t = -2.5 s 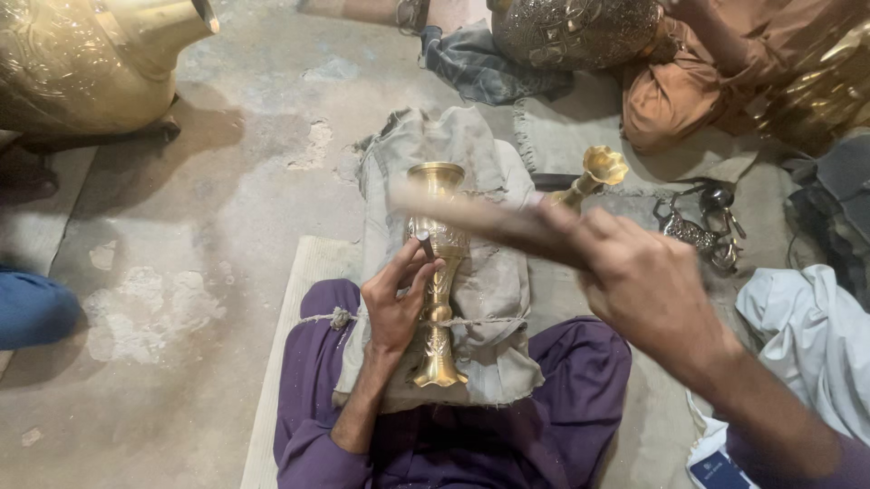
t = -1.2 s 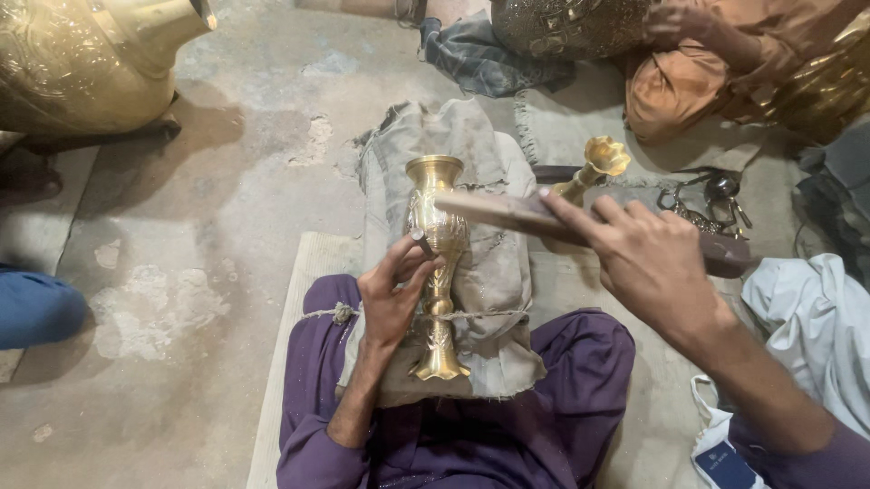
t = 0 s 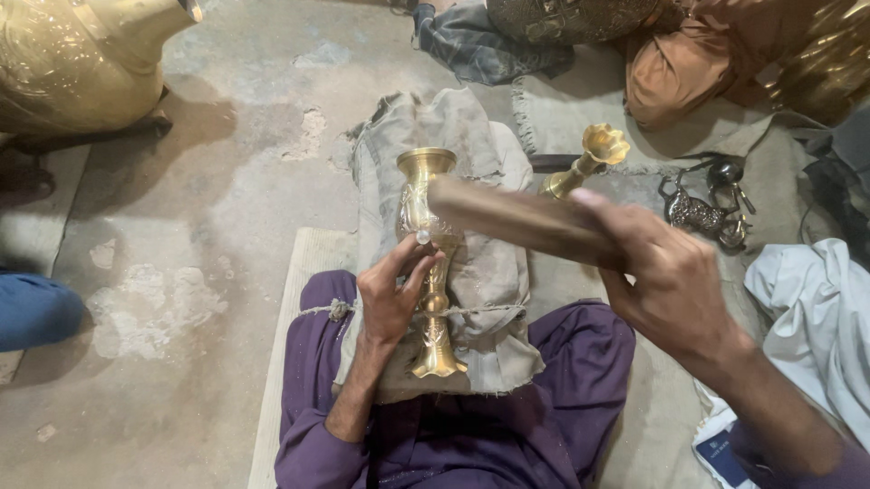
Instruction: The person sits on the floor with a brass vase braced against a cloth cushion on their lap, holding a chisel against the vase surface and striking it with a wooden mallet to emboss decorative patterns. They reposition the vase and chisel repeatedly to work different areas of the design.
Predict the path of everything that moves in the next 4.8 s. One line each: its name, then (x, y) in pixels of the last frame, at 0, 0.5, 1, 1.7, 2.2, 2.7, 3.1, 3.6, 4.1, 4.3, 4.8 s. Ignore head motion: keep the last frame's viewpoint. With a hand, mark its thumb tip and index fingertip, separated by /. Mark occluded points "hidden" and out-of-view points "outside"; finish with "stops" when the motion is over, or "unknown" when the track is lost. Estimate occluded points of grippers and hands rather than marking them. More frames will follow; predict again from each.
wooden mallet stick: (564, 231) (560, 214) (572, 222) (573, 223) (568, 220) (562, 214) (571, 231) (571, 229) (571, 232) (568, 236) (569, 242)
small metal chisel: (426, 246) (427, 236) (435, 233) (435, 233) (436, 233) stops
right hand: (589, 247)/(578, 191) (589, 253)/(576, 185) (578, 247)/(559, 189) (580, 244)/(553, 188) (581, 246)/(552, 187) (575, 236)/(550, 177) (579, 250)/(547, 195) (581, 245)/(552, 195) (582, 257)/(554, 201) (583, 256)/(548, 201) (605, 259)/(555, 208)

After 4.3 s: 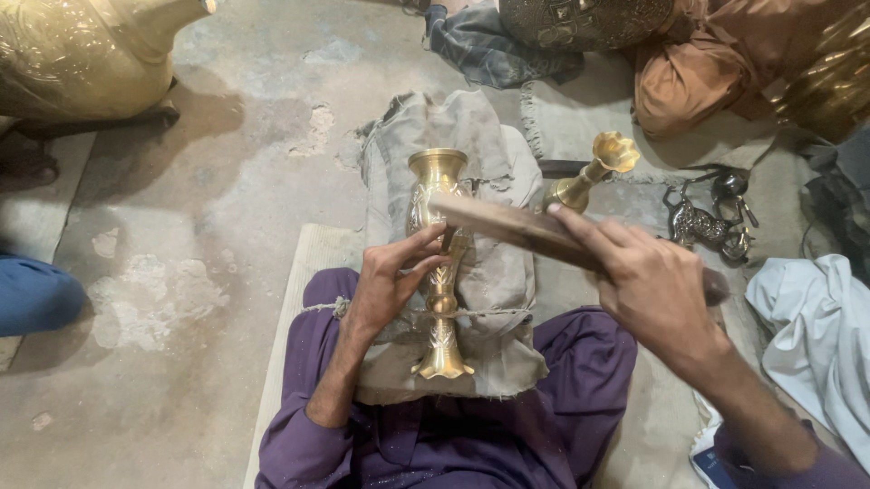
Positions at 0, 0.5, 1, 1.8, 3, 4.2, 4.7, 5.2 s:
wooden mallet stick: (575, 243) (576, 249) (559, 251) (611, 327) (558, 208) (510, 236) (644, 92) (631, 92)
small metal chisel: (447, 238) (447, 239) (446, 239) (279, 294) (400, 242) (418, 234) stops
left hand: (441, 262)/(442, 220) (435, 262)/(442, 221) (436, 262)/(442, 223) (313, 296)/(286, 277) (415, 262)/(399, 229) (430, 259)/(416, 222) (437, 263)/(424, 225) (433, 255)/(422, 217)
right hand: (589, 263)/(557, 207) (611, 267)/(564, 214) (601, 274)/(574, 218) (515, 356)/(538, 336) (630, 226)/(711, 220) (541, 266)/(510, 211) (717, 118)/(764, 57) (671, 143)/(674, 73)

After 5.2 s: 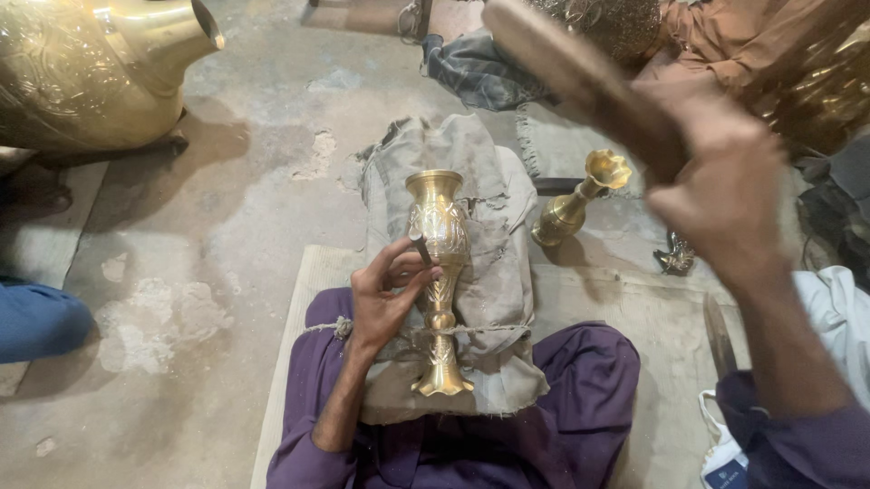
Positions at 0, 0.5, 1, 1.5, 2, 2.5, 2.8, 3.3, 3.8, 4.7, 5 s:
wooden mallet stick: (618, 111) (547, 213) (541, 209) (554, 236) (556, 232) (554, 202) (559, 226) (540, 202) (522, 196) (554, 322) (540, 426)
small metal chisel: (423, 253) (440, 253) (446, 256) (442, 256) (430, 256) (436, 259) (432, 253) (435, 254) (438, 247) (289, 351) (277, 348)
left hand: (433, 273)/(421, 236) (444, 277)/(435, 239) (446, 281)/(443, 241) (443, 280)/(439, 239) (435, 278)/(429, 238) (436, 282)/(433, 242) (438, 273)/(429, 236) (439, 275)/(431, 242) (442, 274)/(432, 235) (296, 339)/(300, 333) (283, 334)/(293, 329)
right hand: (661, 159)/(658, 93) (566, 252)/(557, 188) (568, 253)/(555, 190) (569, 266)/(546, 204) (581, 260)/(539, 198) (562, 248)/(544, 188) (583, 262)/(544, 195) (562, 244)/(540, 177) (541, 241)/(524, 179) (536, 367)/(554, 323) (520, 437)/(539, 376)

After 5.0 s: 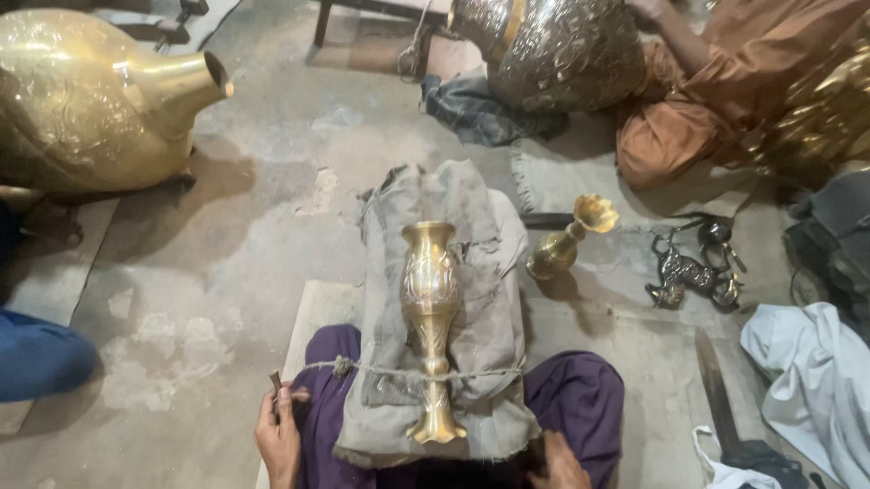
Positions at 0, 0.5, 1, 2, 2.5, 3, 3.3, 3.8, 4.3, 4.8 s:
wooden mallet stick: (537, 459) (532, 478) (553, 416) (581, 333) (534, 312) (552, 324) (552, 309) (560, 318) (552, 323) (589, 313)
small metal chisel: (277, 383) (290, 369) (291, 358) (452, 315) (464, 309) (458, 310) (462, 307) (465, 307) (461, 310) (457, 310)
left hand: (283, 369)/(293, 363) (297, 357)/(303, 351) (308, 360)/(283, 343) (449, 342)/(453, 303) stops
right hand: (517, 470)/(536, 407) (792, 345)/(761, 235) (539, 429)/(537, 387) (558, 394)/(577, 357) (540, 360)/(557, 329) (574, 354)/(569, 315) (568, 344)/(569, 308) (569, 353)/(560, 309) (582, 359)/(577, 312) (567, 338)/(580, 295)

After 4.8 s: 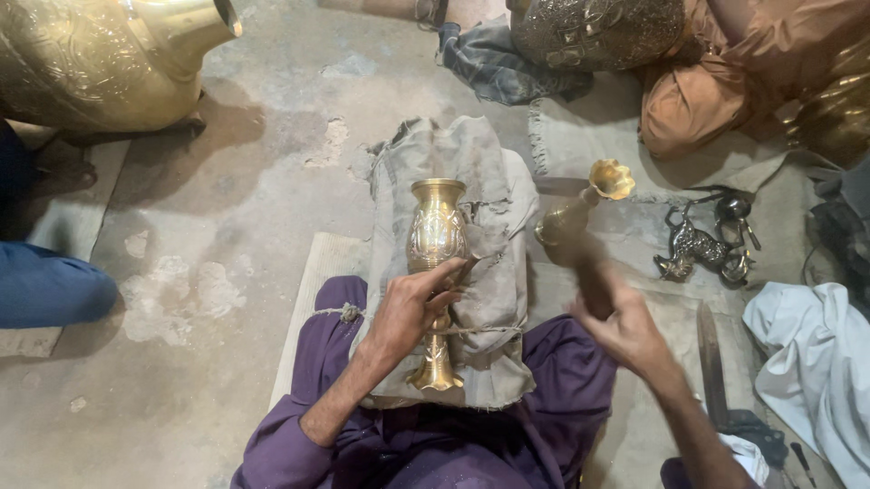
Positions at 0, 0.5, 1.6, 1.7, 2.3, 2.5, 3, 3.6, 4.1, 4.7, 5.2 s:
wooden mallet stick: (593, 278) (596, 251) (534, 235) (530, 262) (535, 261) (534, 259) (523, 243) (517, 253) (485, 283) (450, 348) (563, 319)
small metal chisel: (462, 269) (463, 270) (458, 271) (459, 274) (457, 275) (455, 277) (451, 277) (442, 282) (383, 300) (376, 312) (414, 272)
left hand: (457, 296)/(461, 257) (456, 299)/(460, 260) (453, 302)/(455, 260) (453, 302)/(454, 261) (450, 301)/(452, 263) (447, 302)/(452, 264) (445, 301)/(446, 264) (444, 303)/(438, 266) (403, 310)/(378, 284) (417, 334)/(382, 304) (424, 294)/(411, 257)
right hand: (569, 302)/(586, 262) (578, 285)/(590, 251) (555, 265)/(555, 233) (560, 286)/(546, 252) (556, 273)/(542, 246) (554, 281)/(542, 253) (535, 268)/(523, 233) (542, 248)/(524, 240) (522, 325)/(493, 287) (484, 386)/(477, 352) (504, 356)/(508, 341)

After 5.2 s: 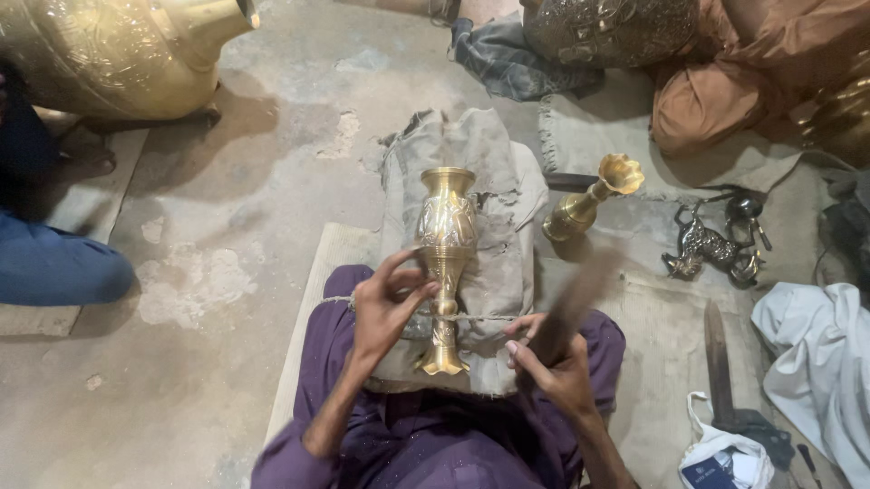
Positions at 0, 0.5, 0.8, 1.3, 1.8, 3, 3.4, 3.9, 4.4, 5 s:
wooden mallet stick: (568, 312) (553, 262) (573, 262) (578, 281) (586, 266) (565, 239) (568, 260) (559, 256) (545, 237) (545, 240)
small metal chisel: (421, 262) (473, 262) (477, 260) (472, 260) (469, 261) (466, 264) (461, 268) (456, 269) stops
left hand: (431, 284)/(419, 248) (462, 287)/(472, 251) (465, 286)/(473, 248) (461, 289)/(468, 249) (463, 290)/(468, 250) (458, 292)/(462, 253) (455, 291)/(457, 253) (453, 292)/(452, 255) stops
right hand: (508, 348)/(513, 333) (542, 324)/(559, 289) (574, 303)/(581, 251) (590, 304)/(583, 245) (590, 296)/(587, 242) (588, 276)/(576, 224) (598, 277)/(571, 227) (585, 268)/(560, 216) (570, 254)/(541, 205) (567, 235)/(530, 207)

